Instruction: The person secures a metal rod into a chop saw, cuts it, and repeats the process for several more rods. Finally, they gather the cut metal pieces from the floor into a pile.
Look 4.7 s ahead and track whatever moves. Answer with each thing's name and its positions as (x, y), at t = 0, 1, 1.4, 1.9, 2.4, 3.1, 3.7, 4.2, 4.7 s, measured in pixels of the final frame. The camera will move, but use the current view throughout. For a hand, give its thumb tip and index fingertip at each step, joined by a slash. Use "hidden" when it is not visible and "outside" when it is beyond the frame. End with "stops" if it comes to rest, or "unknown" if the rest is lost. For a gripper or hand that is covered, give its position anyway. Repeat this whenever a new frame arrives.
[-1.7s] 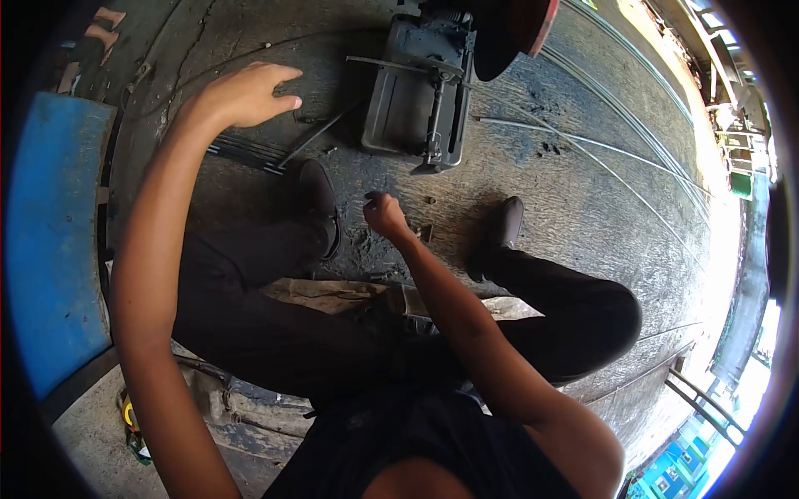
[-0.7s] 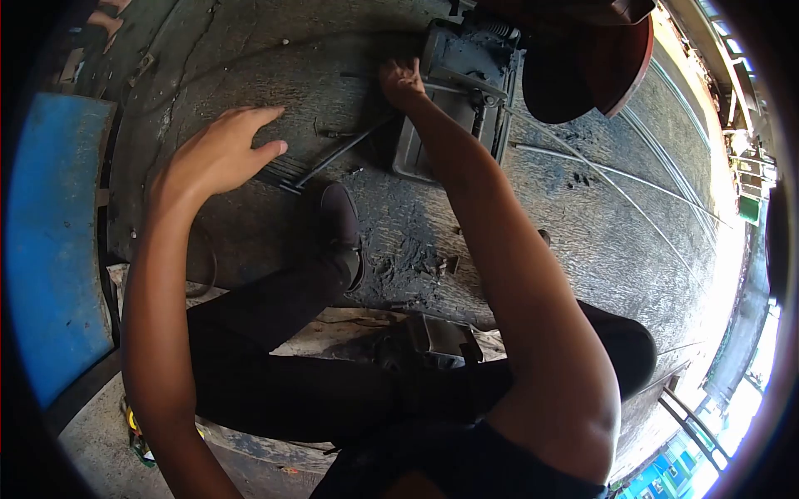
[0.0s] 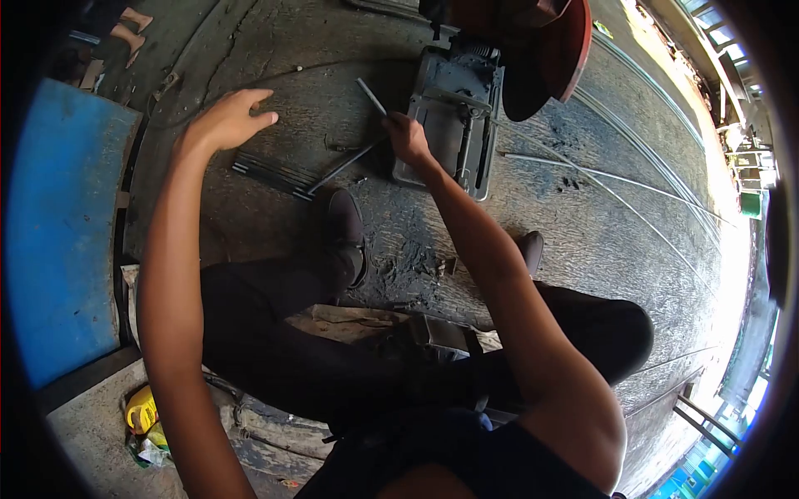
short metal rod: (391, 120) (624, 274) (606, 240) (583, 211) (586, 211) (587, 213) (588, 216) (592, 234) (582, 213)
left hand: (272, 116)/(267, 90) outside outside outside outside outside/(559, 2) outside/(557, 2) outside/(559, 5) outside/(562, 9)
right hand: (385, 121)/(388, 117) (588, 213)/(570, 213) (556, 188)/(539, 196) (539, 168)/(523, 181) (537, 165)/(526, 178) (536, 171)/(526, 182) (534, 173)/(528, 184) (546, 189)/(529, 199) (542, 171)/(529, 180)

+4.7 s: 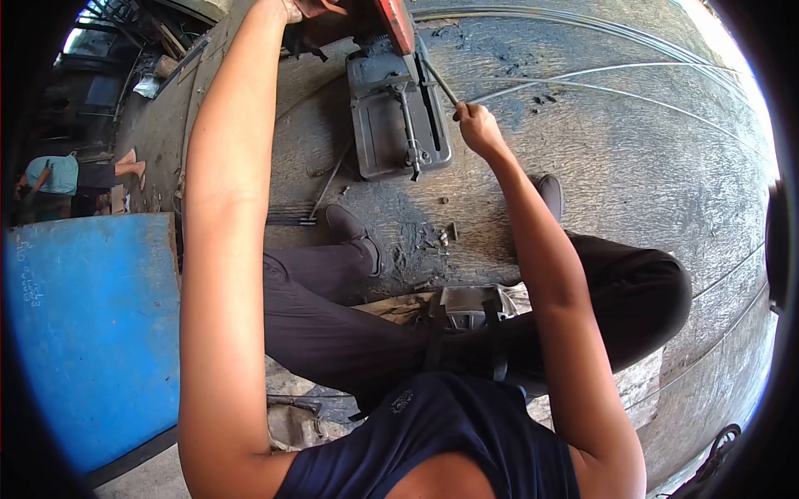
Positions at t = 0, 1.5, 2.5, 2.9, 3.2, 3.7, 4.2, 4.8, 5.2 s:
short metal rod: (467, 117) (467, 115) (461, 121) (462, 120) (463, 120) (464, 117) (464, 113) (460, 122) (491, 74)

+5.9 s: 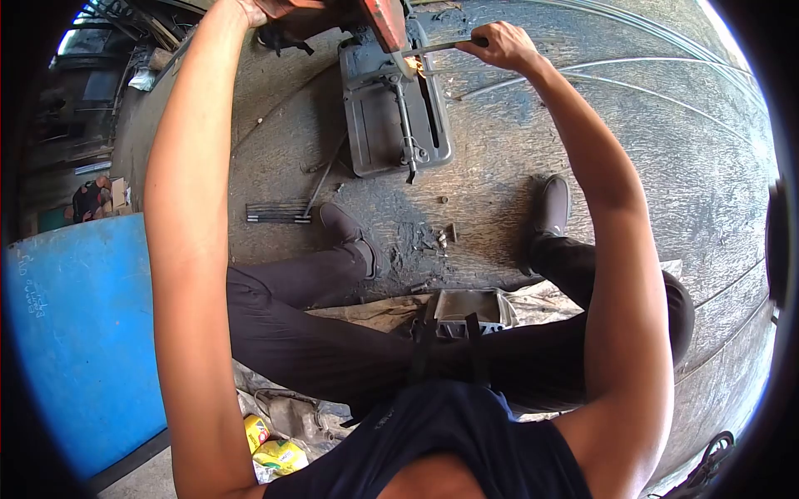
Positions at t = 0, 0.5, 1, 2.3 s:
short metal rod: (477, 42) (476, 40) (496, 67) (507, 81)
right hand: (456, 46)/(478, 44) (458, 44)/(480, 42) (490, 64)/(494, 63) (506, 67)/(488, 78)

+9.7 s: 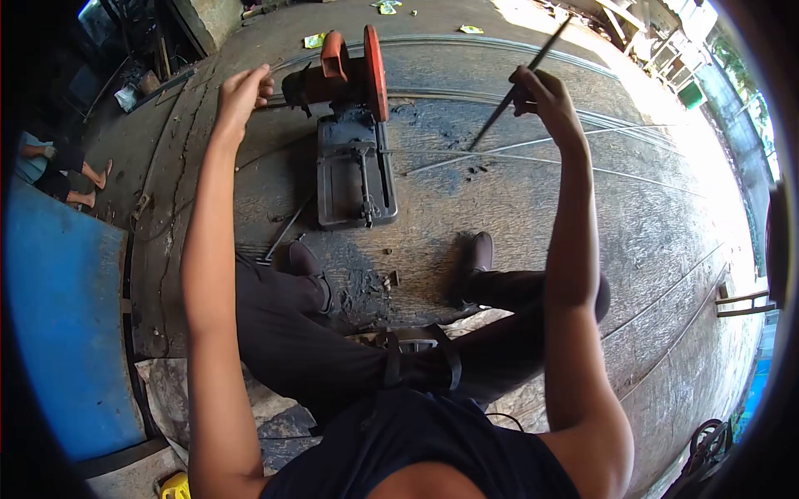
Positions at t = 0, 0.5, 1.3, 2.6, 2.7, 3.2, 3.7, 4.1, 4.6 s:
short metal rod: (521, 82) (478, 75) (399, 92) (261, 103) (257, 110) (259, 187) (226, 217) (236, 235) (236, 241)
left hand: (270, 68)/(273, 78) (404, 119)/(416, 119) (368, 90)/(373, 86) (213, 112)/(222, 111) (212, 119)/(224, 120) (164, 178)/(168, 184) (177, 251)/(170, 246) (186, 264)/(177, 258) (189, 262)/(180, 256)
right hand: (511, 79)/(507, 90) (510, 81)/(488, 76) (451, 96)/(433, 97) (282, 98)/(275, 93) (285, 102)/(280, 99) (268, 188)/(274, 185) (234, 218)/(235, 214) (240, 236)/(240, 233) (239, 242)/(236, 238)

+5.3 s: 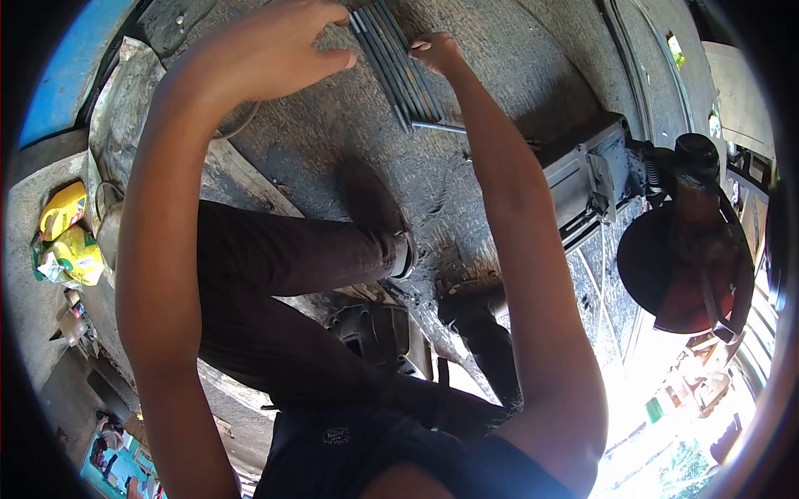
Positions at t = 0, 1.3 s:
short metal rod: (459, 130) (473, 120)
left hand: (344, 58)/(339, 14) (384, 46)/outside
right hand: (408, 54)/(410, 46) (476, 134)/(474, 131)

